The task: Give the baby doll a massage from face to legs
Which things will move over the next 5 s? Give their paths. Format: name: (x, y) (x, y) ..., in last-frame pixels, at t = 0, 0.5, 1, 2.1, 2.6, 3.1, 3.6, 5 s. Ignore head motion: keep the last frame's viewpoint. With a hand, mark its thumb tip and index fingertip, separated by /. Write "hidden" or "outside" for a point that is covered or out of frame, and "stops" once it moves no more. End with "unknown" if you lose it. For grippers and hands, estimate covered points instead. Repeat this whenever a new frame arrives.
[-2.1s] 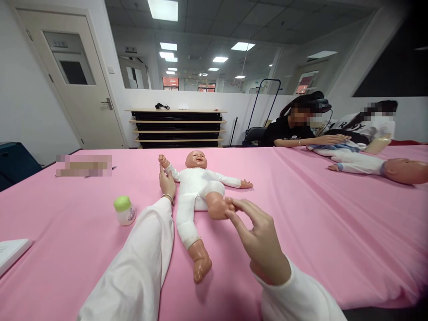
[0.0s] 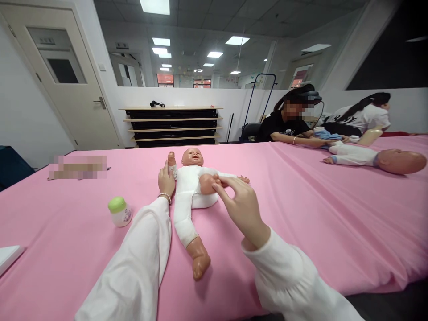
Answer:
left hand: (171, 170)/(166, 160) (179, 174)/(183, 167) (165, 171)/(157, 163) (161, 181)/(152, 177) (204, 268)/(212, 253) (211, 284)/(209, 264) (209, 279)/(208, 246) (196, 262)/(203, 244)
right hand: (215, 183)/(213, 181) (203, 170)/(203, 169) (232, 236)/(230, 228) (237, 288)/(238, 253) (239, 278)/(238, 254) (239, 269)/(242, 245) (236, 195)/(229, 193) (246, 173)/(239, 168)

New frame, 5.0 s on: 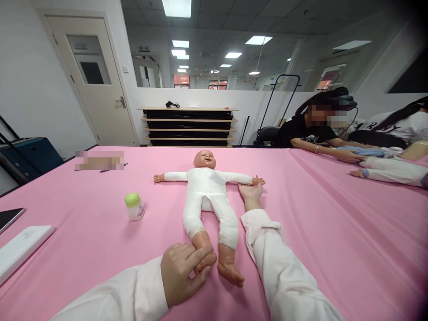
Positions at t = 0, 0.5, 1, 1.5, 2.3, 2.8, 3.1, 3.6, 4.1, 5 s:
left hand: (204, 266)/(212, 249) (197, 242)/(203, 226) (186, 193)/(189, 185) (184, 208)/(185, 198) (201, 271)/(205, 256) (186, 244)/(194, 231) (182, 203)/(184, 194) (185, 193)/(186, 187) (193, 239)/(197, 227) (217, 293)/(221, 273)
right hand: (260, 180)/(253, 175) (248, 161)/(248, 157) (209, 176)/(206, 166) (231, 166)/(234, 161) (256, 175)/(253, 173) (256, 170)/(257, 167) (234, 159)/(239, 153) (207, 173)/(203, 170) (255, 175)/(253, 174) unknown

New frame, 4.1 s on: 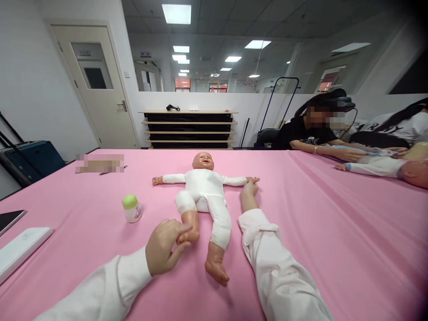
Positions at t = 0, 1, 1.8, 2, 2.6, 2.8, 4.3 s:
left hand: (187, 241)/(192, 229) (210, 295)/(215, 275) (189, 200)/(193, 192) (189, 191)/(193, 186) (189, 230)/(196, 219) (198, 264)/(208, 251) (201, 271)/(207, 253)

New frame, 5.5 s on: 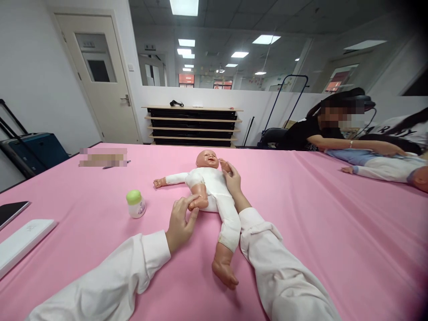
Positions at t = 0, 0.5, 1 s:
left hand: (196, 208)/(198, 197) (215, 253)/(218, 241) (222, 278)/(219, 267)
right hand: (223, 170)/(226, 162) (255, 177)/(256, 172) (261, 182)/(263, 177)

